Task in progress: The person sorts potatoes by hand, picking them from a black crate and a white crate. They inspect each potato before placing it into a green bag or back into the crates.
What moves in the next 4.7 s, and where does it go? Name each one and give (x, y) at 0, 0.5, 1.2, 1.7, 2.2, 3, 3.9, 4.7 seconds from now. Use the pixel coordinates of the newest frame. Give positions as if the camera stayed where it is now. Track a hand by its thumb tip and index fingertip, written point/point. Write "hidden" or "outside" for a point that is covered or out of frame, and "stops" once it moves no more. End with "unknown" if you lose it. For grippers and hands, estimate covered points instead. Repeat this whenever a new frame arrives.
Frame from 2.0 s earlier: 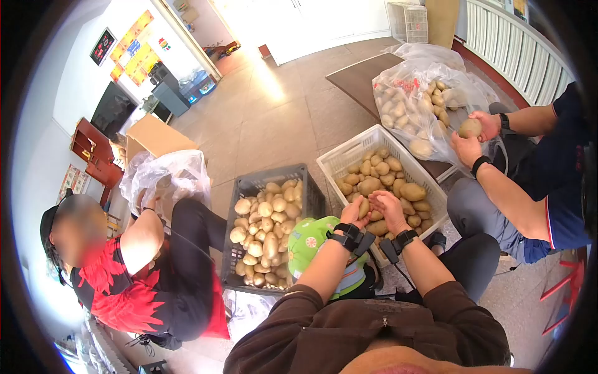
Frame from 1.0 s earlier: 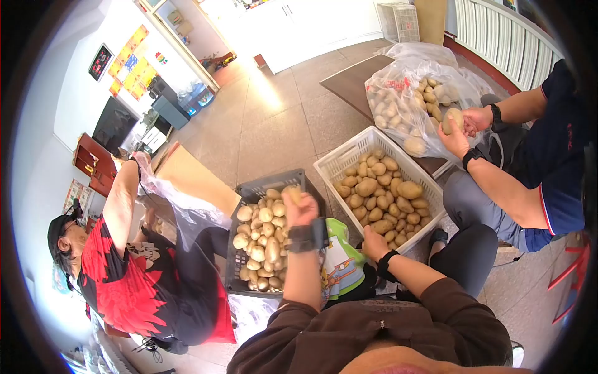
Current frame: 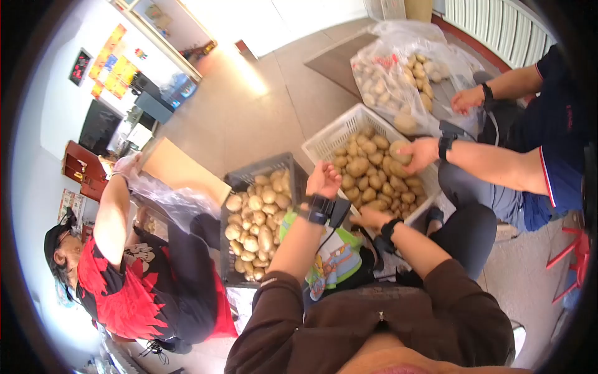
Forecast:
brown oval potato: hidden hidden hidden hidden (371, 188) (331, 168) (257, 243) hidden
left hand: (320, 159)/(325, 164) (327, 164)/(332, 168) (332, 163)/(338, 168) (333, 162)/(339, 166) (331, 163)/(335, 166) (321, 159)/(327, 161) (247, 237)/(255, 235) (270, 203)/(274, 200)
right hand: (351, 221)/(361, 220) (377, 191)/(383, 185) (371, 171)/(388, 166) (369, 179)/(385, 172) (371, 180)/(371, 185) (355, 208)/(353, 204) (361, 221)/(361, 213) (358, 227)/(362, 213)

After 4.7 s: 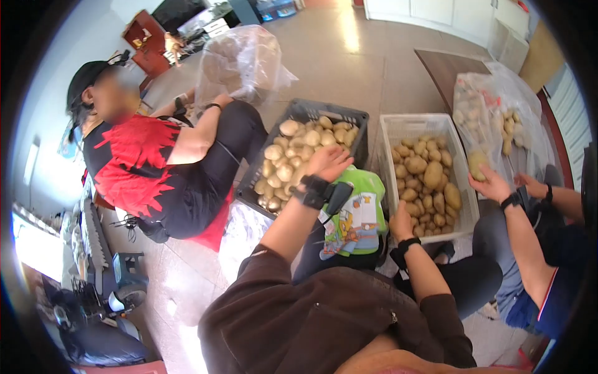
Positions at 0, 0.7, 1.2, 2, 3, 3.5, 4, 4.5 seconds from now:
rounded yellow potato: hidden hidden hidden hidden (407, 187) (405, 180) (395, 169) (297, 194)
left hand: (336, 147)/(340, 147) (400, 175)/(400, 178) (404, 177)/(402, 179) (405, 177)/(404, 178) (404, 178)/(404, 179) (400, 165)/(405, 169) (392, 154)/(397, 156) (296, 191)/(298, 189)
right hand: (390, 217)/(400, 207) (391, 211)/(397, 208) (409, 202)/(412, 199) (403, 197)/(413, 186) (413, 182)/(409, 189) (424, 174)/(421, 174) (391, 219)/(399, 214) (391, 218)/(400, 213)

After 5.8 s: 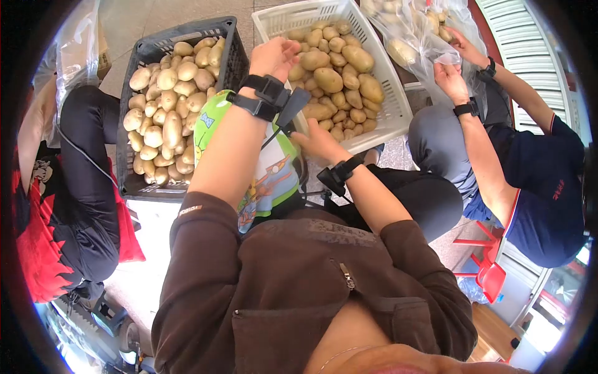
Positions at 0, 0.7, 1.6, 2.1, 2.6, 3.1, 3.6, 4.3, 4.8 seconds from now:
large broad potato: (328, 79) (324, 76) (331, 52) (300, 45) (249, 31) (162, 155) (165, 166) stops
left hand: (284, 39)/(284, 41) (288, 36)/(290, 36) (296, 35)/(298, 41) (287, 26)/(288, 28) (223, 19)/(244, 12) (169, 147)/(160, 131) (160, 143)/(162, 138) (291, 32)/(294, 42) (291, 37)/(293, 39)
right hand: (297, 135)/(308, 128) (322, 86)/(333, 69) (338, 50)/(330, 50) (299, 113)/(299, 101) (301, 129)/(303, 110) (303, 128)/(304, 112) (304, 129)/(306, 112) (307, 130)/(308, 115) (302, 110)/(306, 110)

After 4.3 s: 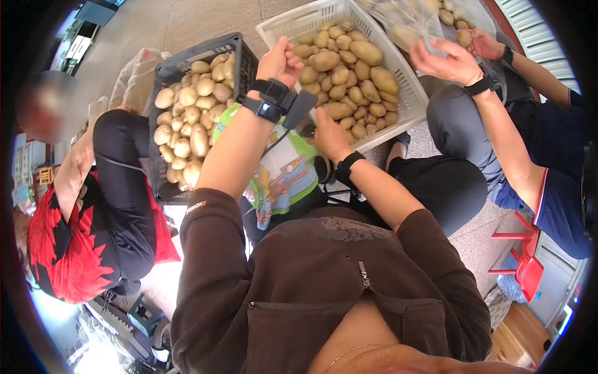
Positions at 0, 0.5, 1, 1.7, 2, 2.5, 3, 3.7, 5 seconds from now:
oval tan potato: hidden hidden hidden (314, 63) (313, 55) (285, 45) (193, 137) hidden hidden
left hand: (283, 38)/(288, 47) (287, 43)/(290, 44) (294, 40)/(296, 43) (309, 42)/(319, 48) (311, 39)/(316, 43) (275, 24)/(285, 30) (193, 127)/(193, 119) (178, 64)/(181, 56) (306, 38)/(307, 39)
right hand: (321, 129)/(321, 114) (314, 110)/(320, 109) (335, 84)/(341, 73) (336, 49)/(325, 39) (319, 107)/(324, 95) (317, 133)/(319, 115) (311, 137)/(319, 115) (317, 132)/(321, 116) (339, 82)/(344, 67)

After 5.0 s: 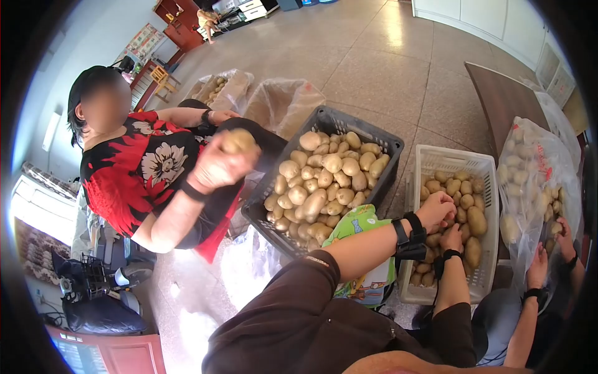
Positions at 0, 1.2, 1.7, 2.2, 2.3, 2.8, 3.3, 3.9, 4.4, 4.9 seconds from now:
oblong tan potato: hidden (436, 211) (393, 198) (315, 211) (315, 209) hidden hidden hidden hidden hidden
left hand: (453, 205)/(453, 203) (441, 193)/(443, 206) (396, 175)/(402, 178) (312, 223)/(314, 224) (310, 223)/(311, 225) (397, 180)/(400, 172) (436, 192)/(437, 186) (441, 187)/(440, 182) (444, 196)/(441, 194) (451, 212)/(451, 219)
right hand: (444, 238)/(456, 226) (397, 279)/(411, 269) (400, 284)/(411, 279) (399, 289)/(411, 282) (399, 289)/(412, 282) (400, 285)/(411, 280) (422, 260)/(425, 259) (443, 237)/(455, 224) (452, 222)/(446, 228) (443, 238)/(451, 229)

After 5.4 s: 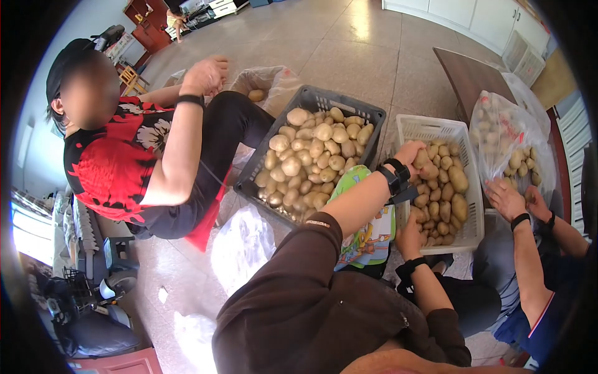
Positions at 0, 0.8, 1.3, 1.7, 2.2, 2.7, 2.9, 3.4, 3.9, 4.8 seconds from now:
medium tan potato: (421, 158) (308, 176) (306, 179) hidden hidden hidden hidden hidden hidden hidden
left hand: (423, 144)/(424, 147) (307, 167)/(313, 163) (301, 174)/(301, 168) (314, 130)/(317, 132) (435, 157)/(436, 162) (435, 152)/(435, 162) (437, 150)/(437, 161) (440, 150)/(439, 159) (441, 151)/(441, 162) (434, 159)/(433, 170)
right hand: (400, 229)/(409, 218) (408, 232)/(413, 225) (404, 234)/(413, 227) (404, 235)/(414, 230) (409, 232)/(415, 226) (415, 216)/(418, 213) (433, 205)/(443, 202) (433, 207)/(443, 199) (429, 206)/(443, 198) (440, 190)/(455, 180)

